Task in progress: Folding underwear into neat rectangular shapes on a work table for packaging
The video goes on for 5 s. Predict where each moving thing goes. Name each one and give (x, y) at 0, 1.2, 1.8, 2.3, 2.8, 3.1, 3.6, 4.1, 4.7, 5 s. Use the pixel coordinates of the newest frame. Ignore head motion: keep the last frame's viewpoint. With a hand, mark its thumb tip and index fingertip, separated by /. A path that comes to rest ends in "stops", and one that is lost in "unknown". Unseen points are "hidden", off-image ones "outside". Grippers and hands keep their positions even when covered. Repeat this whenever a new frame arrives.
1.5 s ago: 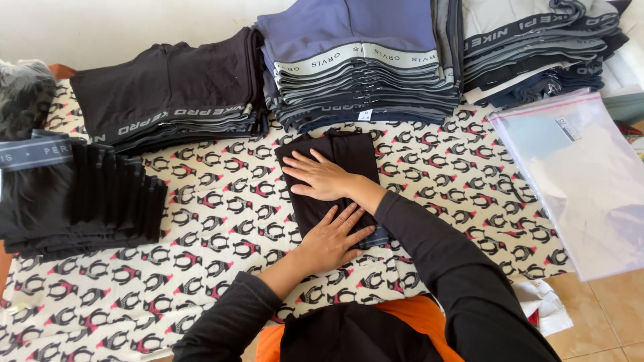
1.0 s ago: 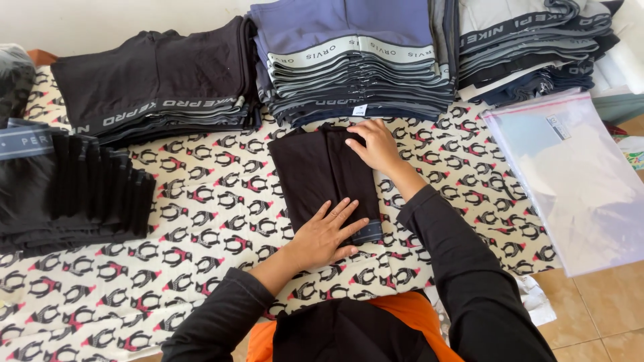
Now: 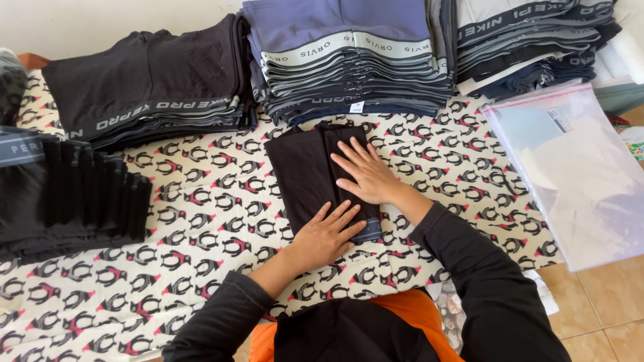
left hand: (353, 245)/(365, 223) (348, 243)/(339, 212) (343, 249)/(337, 235) (346, 240)/(335, 241) (334, 236)/(327, 245) (329, 226)/(325, 233) (310, 231)/(317, 233) (294, 165)/(297, 158) (283, 167)/(283, 146) (284, 169)/(282, 148)
right hand: (336, 182)/(332, 157) (358, 243)/(332, 183) (352, 241)/(351, 233) (351, 251)/(356, 230) (347, 244)/(355, 229) (350, 245)/(347, 227) (369, 220)/(364, 223) (347, 158)/(340, 151) (344, 155)/(346, 131) (347, 152)/(344, 129)

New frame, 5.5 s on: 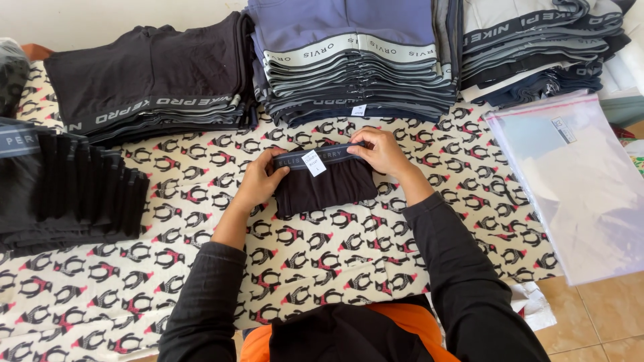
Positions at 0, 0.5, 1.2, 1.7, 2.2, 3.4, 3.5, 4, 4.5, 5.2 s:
left hand: (289, 169)/(286, 154) (286, 164)/(284, 151) (283, 166)/(279, 152) (281, 163)/(276, 153) (289, 187)/(278, 190) (297, 169)/(292, 156) (298, 168)/(292, 156) stops
right hand: (347, 149)/(352, 146) (349, 144)/(346, 133) (332, 160)/(329, 145) (320, 192)/(318, 148) (319, 192)/(318, 150) (353, 145)/(354, 136) (353, 141)/(353, 131) (341, 152)/(338, 145) (332, 159)/(323, 148) (317, 174)/(307, 149)

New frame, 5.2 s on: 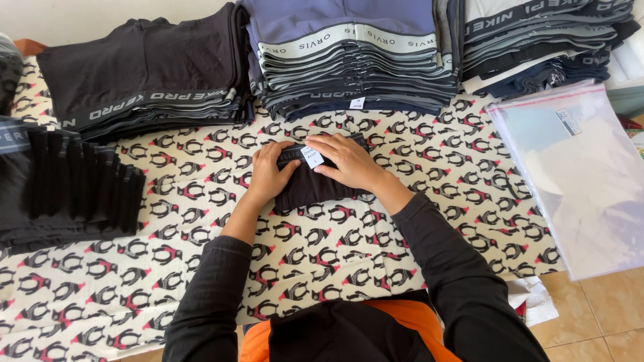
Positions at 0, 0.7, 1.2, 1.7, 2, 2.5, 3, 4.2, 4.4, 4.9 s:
left hand: (299, 163)/(291, 145) (299, 163)/(293, 145) (297, 162)/(292, 145) (329, 186)/(330, 160) (329, 186)/(328, 163) (328, 186)/(327, 162) (330, 184)/(328, 162) (284, 156)/(281, 144) (280, 152)/(275, 148) (306, 172)/(308, 149)
right hand: (314, 168)/(305, 142) (324, 185)/(323, 171) (324, 162)/(315, 147) (327, 161)/(316, 144) (348, 139)/(354, 129) (351, 140)/(358, 125) (328, 167)/(327, 156) (322, 187)/(320, 154) stops

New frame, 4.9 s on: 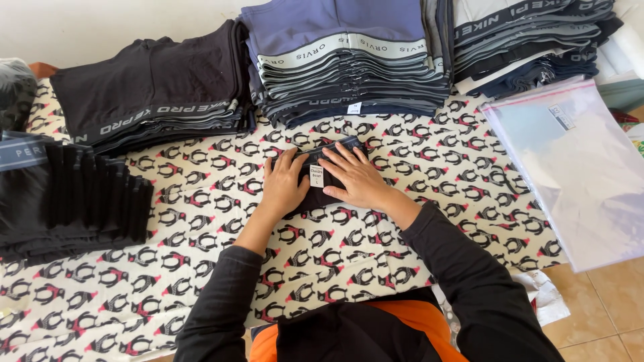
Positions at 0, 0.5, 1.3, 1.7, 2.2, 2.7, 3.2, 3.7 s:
left hand: (306, 178)/(307, 155) (302, 173)/(299, 160) (304, 214)/(310, 184) (292, 218)/(289, 197) (293, 212)/(283, 206) (268, 167)/(266, 161) (277, 171)/(273, 159) (276, 167)/(271, 167)
right hand: (323, 191)/(317, 162) (344, 159)/(338, 141) (333, 201)/(325, 163) (344, 212)/(334, 170) (350, 196)/(353, 188) (313, 187)/(318, 171) (325, 192)/(322, 181) (327, 194)/(322, 188)

